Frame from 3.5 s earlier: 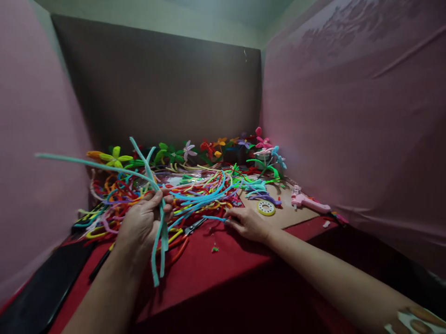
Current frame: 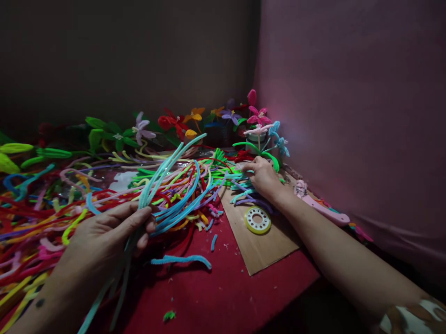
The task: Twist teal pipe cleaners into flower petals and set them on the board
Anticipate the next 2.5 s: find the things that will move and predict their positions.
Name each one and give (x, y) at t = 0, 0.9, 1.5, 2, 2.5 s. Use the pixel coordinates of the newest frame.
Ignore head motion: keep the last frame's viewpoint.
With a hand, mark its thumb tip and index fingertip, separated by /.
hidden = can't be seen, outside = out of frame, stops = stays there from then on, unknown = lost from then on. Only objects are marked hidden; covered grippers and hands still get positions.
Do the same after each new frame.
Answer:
short teal pipe cleaner piece: (234, 176) (241, 176) (245, 171) (239, 174) (240, 178)
right hand: (249, 172)/(242, 172) (252, 178)/(246, 180) (250, 185)/(244, 185) (248, 180)/(242, 181) (250, 174)/(242, 174)

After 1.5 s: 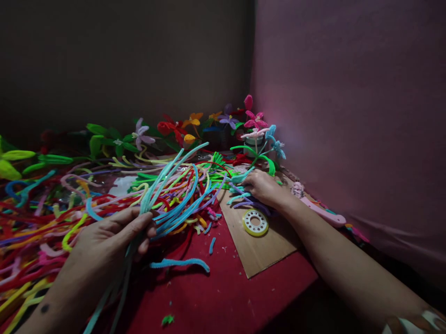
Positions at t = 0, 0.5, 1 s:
right hand: (248, 187)/(242, 188) (245, 183)/(241, 184) (247, 177)/(240, 178)

